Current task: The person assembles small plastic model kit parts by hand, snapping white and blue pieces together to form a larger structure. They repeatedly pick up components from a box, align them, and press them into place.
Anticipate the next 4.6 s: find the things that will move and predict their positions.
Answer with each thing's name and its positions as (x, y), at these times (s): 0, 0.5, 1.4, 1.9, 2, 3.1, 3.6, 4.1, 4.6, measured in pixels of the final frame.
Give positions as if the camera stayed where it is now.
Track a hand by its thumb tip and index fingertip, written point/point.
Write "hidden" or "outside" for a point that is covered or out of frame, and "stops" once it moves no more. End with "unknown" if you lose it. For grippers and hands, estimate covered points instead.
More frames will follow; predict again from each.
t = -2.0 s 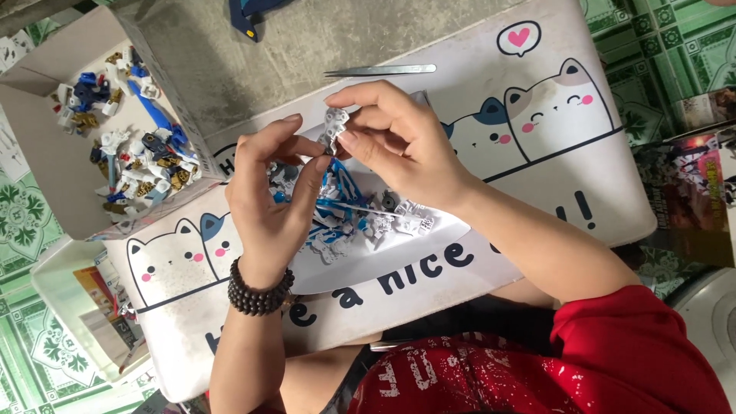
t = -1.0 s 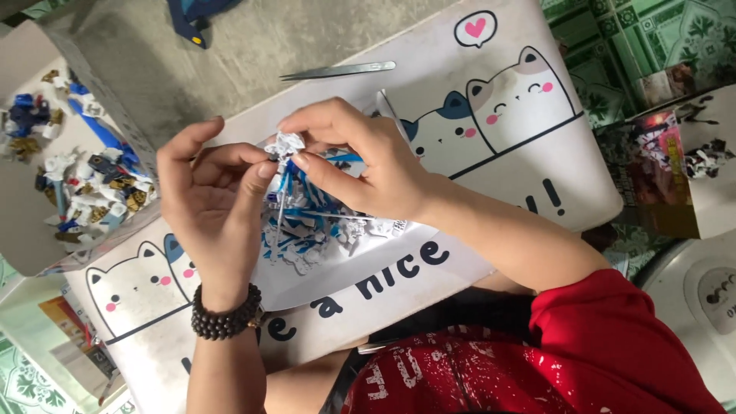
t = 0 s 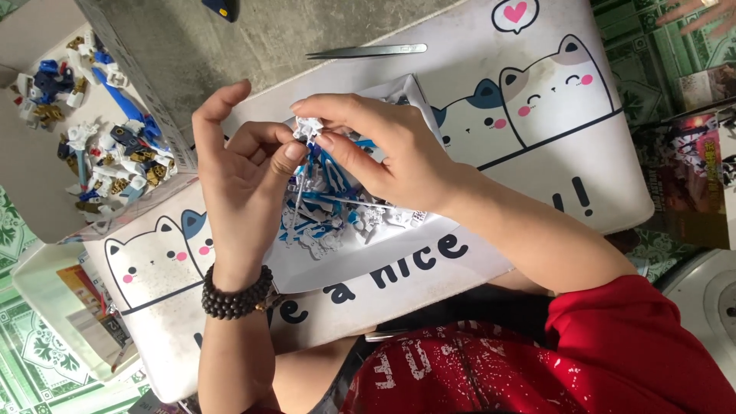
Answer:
white plastic model part: (307, 128) (309, 132) (309, 132) (319, 123) (321, 120) (318, 107) (317, 114) (319, 119) (319, 126)
left hand: (300, 148)/(243, 89) (306, 154)/(266, 92) (305, 155)/(296, 127) (307, 154)/(301, 119) (307, 155)/(301, 116) (312, 149)/(303, 139) (313, 149)/(295, 147) (300, 144)/(287, 142) (295, 141)/(286, 139)
right hand: (323, 143)/(304, 109) (322, 144)/(300, 116) (319, 150)/(316, 128) (326, 142)/(305, 105) (328, 142)/(308, 101) (326, 138)/(305, 89) (323, 139)/(309, 96) (325, 138)/(314, 100) (326, 142)/(319, 110)

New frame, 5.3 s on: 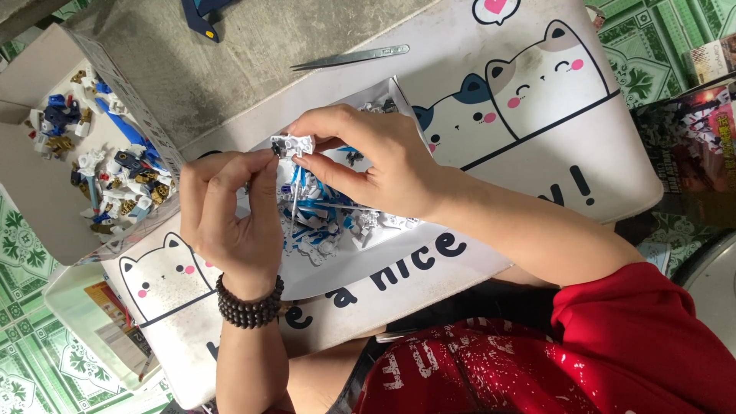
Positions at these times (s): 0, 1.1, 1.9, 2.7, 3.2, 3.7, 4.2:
white plastic model part: (296, 146) (301, 155) (300, 163) (289, 166) (283, 161) (279, 155) (293, 160)
tiny dark grey model part: (277, 148) (281, 165) (283, 179) (274, 171) (276, 161) (276, 158) (277, 154)
left hand: (272, 158)/(265, 157) (273, 181)/(269, 177) (281, 191)/(269, 187) (278, 183)/(262, 163) (274, 171)/(263, 161) (279, 167)/(267, 157) (275, 160)/(263, 163)
right hand: (302, 158)/(295, 131) (316, 180)/(321, 144) (318, 192)/(321, 147) (300, 191)/(309, 168) (299, 173)/(286, 153) (302, 176)/(285, 156) (309, 178)/(274, 143)

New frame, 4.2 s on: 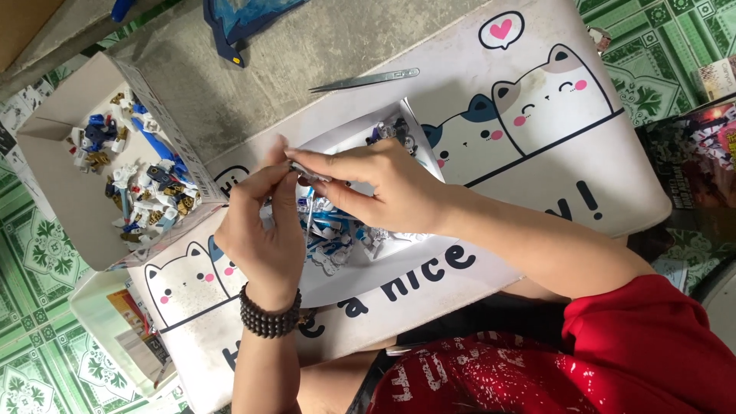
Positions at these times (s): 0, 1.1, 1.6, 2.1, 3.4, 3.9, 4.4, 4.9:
white plastic model part: (309, 174) (305, 177) (306, 178) (307, 177) (312, 191) stops
tiny dark grey model part: (294, 168) (285, 168) (285, 167) (291, 170) (297, 196) (295, 187) (292, 178) (292, 180)
left hand: (292, 173)/(281, 176) (285, 176)/(276, 184) (285, 175)/(280, 177) (293, 174)/(280, 181) (305, 198)/(285, 208) (290, 185)/(283, 191) (290, 183)/(280, 178) (294, 182)/(285, 174)
right hand: (323, 190)/(292, 158) (319, 194)/(291, 160) (320, 202)/(292, 155) (318, 204)/(298, 154) (323, 203)/(296, 177) (321, 202)/(302, 176) (316, 215)/(293, 170) (319, 214)/(308, 171)

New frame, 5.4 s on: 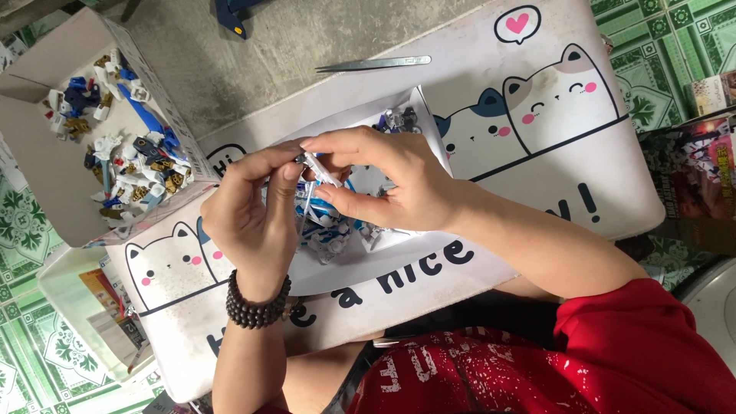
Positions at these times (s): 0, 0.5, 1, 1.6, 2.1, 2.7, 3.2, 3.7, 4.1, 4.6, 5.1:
white plastic model part: (322, 170) (322, 170) (321, 168) (322, 172) (321, 171) (333, 145) (335, 151) (336, 158) (337, 164) (339, 162) (339, 157)
tiny dark grey model part: (300, 159) (299, 159) (302, 159) (303, 165) (303, 164) (291, 158) (320, 174) (323, 173) (326, 173) hidden hidden
left hand: (296, 161)/(289, 156) (295, 164)/(287, 158) (298, 161)/(293, 165) (292, 164)/(293, 167) (302, 166)/(291, 169) (291, 158)/(281, 163) (318, 177)/(310, 172) (316, 181)/(311, 169) (320, 177)/(314, 170) (320, 180)/(322, 178) (317, 178)/(321, 168)
right hand: (323, 195)/(310, 144) (324, 193)/(306, 146) (326, 193)/(317, 144) (326, 194)/(311, 156) (324, 193)/(309, 152) (335, 159)/(320, 147) (333, 159)/(330, 146) (338, 149)/(332, 142) (337, 151)/(338, 145) (340, 139)/(327, 145) (339, 130)/(329, 150)

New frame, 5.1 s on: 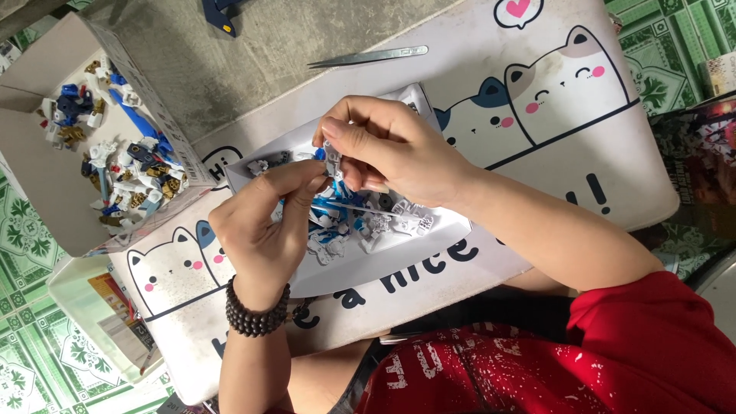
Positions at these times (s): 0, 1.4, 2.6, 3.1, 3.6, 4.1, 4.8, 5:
white plastic model part: (332, 159) (337, 166) (345, 173) (347, 174) (309, 144) (309, 155) (310, 157) (308, 161)
left hand: (312, 180)/(315, 170) (329, 185)/(328, 174) (341, 180)/(349, 178) (339, 183)/(351, 186) (281, 157)/(283, 154) (288, 151)/(286, 150) stops
right hand: (330, 131)/(322, 152) (327, 137)/(323, 152) (338, 149)/(331, 162) (346, 153)/(333, 166) (327, 145)/(324, 135) (326, 170)/(308, 144) (325, 169)/(313, 154) (324, 175)/(312, 156)

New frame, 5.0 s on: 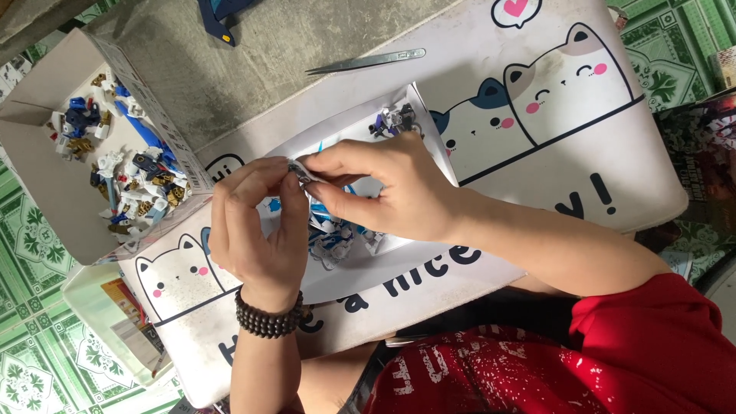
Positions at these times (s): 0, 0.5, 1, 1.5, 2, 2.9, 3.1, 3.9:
white plastic model part: (301, 173) (299, 168) (302, 183) (302, 190) (294, 199) (301, 202) (301, 208) (302, 175)
tiny dark grey model part: (292, 170) (290, 168) (300, 186) (305, 196) (305, 201) (308, 207) (309, 212) (305, 179)
left hand: (284, 164)/(281, 164) (284, 169)/(279, 170) (300, 195)/(254, 207) (305, 201)/(278, 223) (305, 197)/(304, 207) (302, 208)/(303, 221) (305, 215)/(307, 224) (291, 174)/(295, 185)
right hand: (318, 186)/(305, 167) (322, 179)/(303, 164) (319, 187)/(303, 177) (320, 187)/(307, 187) (322, 193)/(310, 193) (330, 191)/(314, 195) (327, 193)/(311, 201) (323, 178)/(305, 170)

